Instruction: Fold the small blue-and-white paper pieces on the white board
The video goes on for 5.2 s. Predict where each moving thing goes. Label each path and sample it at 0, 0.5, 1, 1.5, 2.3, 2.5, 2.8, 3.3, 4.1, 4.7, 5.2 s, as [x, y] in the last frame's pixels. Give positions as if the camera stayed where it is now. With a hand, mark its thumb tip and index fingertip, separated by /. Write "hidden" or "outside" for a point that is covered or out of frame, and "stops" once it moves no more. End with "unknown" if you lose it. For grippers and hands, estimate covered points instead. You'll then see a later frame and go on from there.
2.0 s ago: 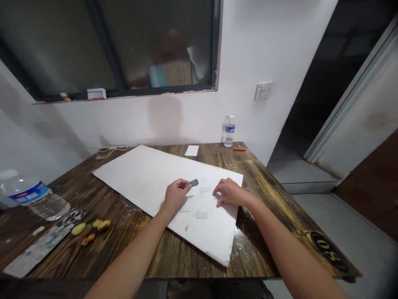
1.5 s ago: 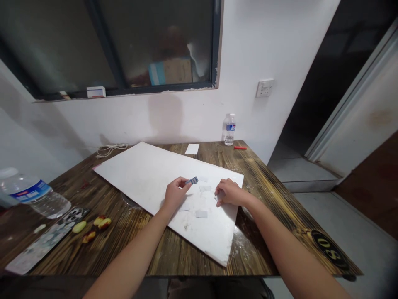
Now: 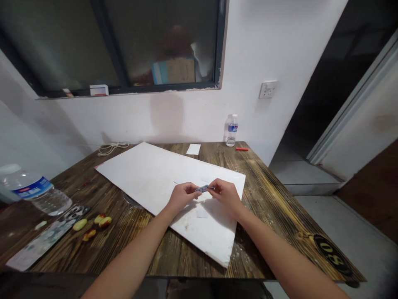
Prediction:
stack of blue-and-white paper pieces: [202, 189] [203, 190] [198, 184] stops
left hand: [202, 193]/[200, 192] [202, 194]/[201, 192] [198, 186]/[195, 186] stops
right hand: [207, 189]/[210, 189] [204, 191]/[210, 194] [216, 188]/[218, 186] [219, 193]/[222, 191] [220, 193]/[221, 192] [220, 193]/[221, 192] [220, 193]/[221, 191] [220, 193]/[221, 193] [224, 195]/[224, 194] stops

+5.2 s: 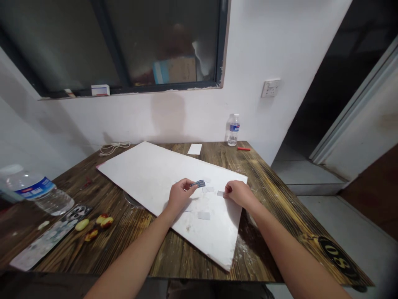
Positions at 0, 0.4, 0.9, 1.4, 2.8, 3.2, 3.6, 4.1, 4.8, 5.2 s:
small blue-and-white paper piece: [221, 194] [209, 188] [207, 189] hidden hidden hidden hidden hidden hidden hidden
small blue-and-white paper piece: [204, 215] [204, 215] [204, 215] [204, 215] hidden hidden hidden hidden [207, 192] [206, 191]
right hand: [227, 196]/[226, 195] [215, 187]/[214, 192] [211, 192]/[214, 197] [210, 193]/[209, 195] [211, 204]/[211, 206] [209, 202]/[212, 204] [209, 203]/[209, 203] [208, 202]/[208, 203] [210, 194]/[205, 191] [209, 193]/[207, 188]

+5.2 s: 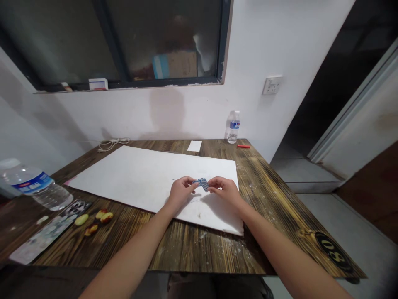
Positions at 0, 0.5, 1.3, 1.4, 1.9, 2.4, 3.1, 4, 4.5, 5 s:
stack of blue-and-white paper pieces: [201, 182] [203, 186] [198, 179] [193, 176] [194, 176] [195, 177] [195, 177] [204, 186] [203, 185] [196, 178]
left hand: [199, 183]/[197, 184] [203, 188]/[201, 188] [196, 180]/[194, 180] [192, 177]/[189, 177] [192, 177]/[189, 178] [193, 178]/[190, 178] [193, 178]/[191, 179] [203, 187]/[202, 188] [202, 186]/[200, 186] [194, 179]/[192, 179]
right hand: [208, 189]/[207, 185] [208, 187]/[209, 189] [204, 191]/[205, 191] [200, 199]/[197, 197] [196, 208]/[197, 209] [198, 209]/[196, 209] [202, 202]/[193, 202] [208, 187]/[206, 182] [210, 184]/[211, 184] [212, 191]/[205, 179]

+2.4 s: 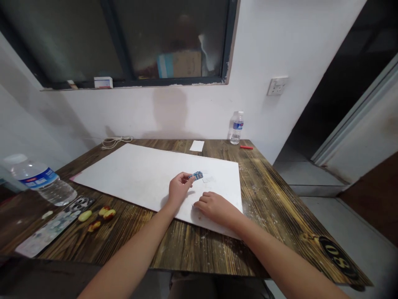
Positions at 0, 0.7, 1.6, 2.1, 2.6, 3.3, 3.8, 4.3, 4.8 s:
stack of blue-and-white paper pieces: [197, 176] [197, 177] [206, 186] [205, 185] [198, 177] stops
small blue-and-white paper piece: [194, 205] [198, 198] hidden hidden hidden hidden hidden hidden hidden
left hand: [195, 177]/[192, 178] [195, 178]/[193, 178] [205, 187]/[204, 187] [204, 186]/[202, 185] [196, 179]/[194, 179] stops
right hand: [199, 208]/[198, 208] [203, 202]/[195, 201] [210, 187]/[208, 182] [212, 184]/[213, 184] [214, 191]/[207, 179] [212, 190]/[209, 189] [213, 190]/[210, 190] [215, 193]/[213, 195] [211, 191]/[212, 192]

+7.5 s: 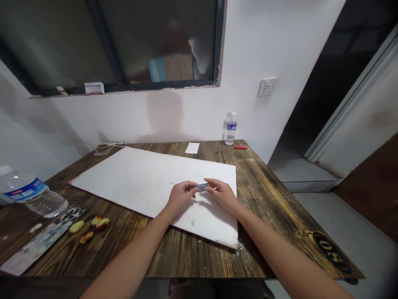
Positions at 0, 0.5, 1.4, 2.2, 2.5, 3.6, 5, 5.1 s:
stack of blue-and-white paper pieces: [202, 187] [207, 182] [207, 183] [205, 185] [206, 185] [202, 188] [192, 182] [191, 181]
small blue-and-white paper piece: [173, 182] hidden hidden hidden hidden [197, 187] hidden hidden
left hand: [199, 188]/[199, 187] [187, 186]/[185, 179] [185, 188]/[189, 186] [183, 190]/[188, 192] [185, 190]/[187, 190] [196, 186]/[192, 187] [192, 184]/[189, 182] [191, 183]/[187, 181]
right hand: [205, 188]/[203, 181] [210, 183]/[209, 185] [209, 184]/[208, 185] [208, 186]/[208, 187] [208, 185]/[208, 188] [204, 191]/[203, 190] [208, 187]/[206, 186] [208, 189]/[205, 186]

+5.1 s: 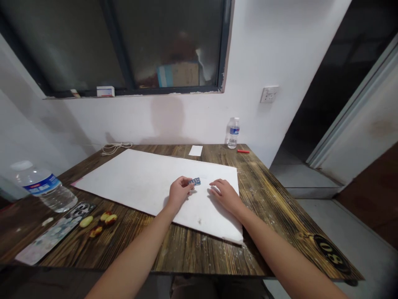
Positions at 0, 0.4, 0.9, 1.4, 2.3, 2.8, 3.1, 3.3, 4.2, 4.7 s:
right hand: [212, 190]/[209, 186] [210, 183]/[207, 180] [205, 182]/[206, 182] [206, 184]/[205, 184] stops

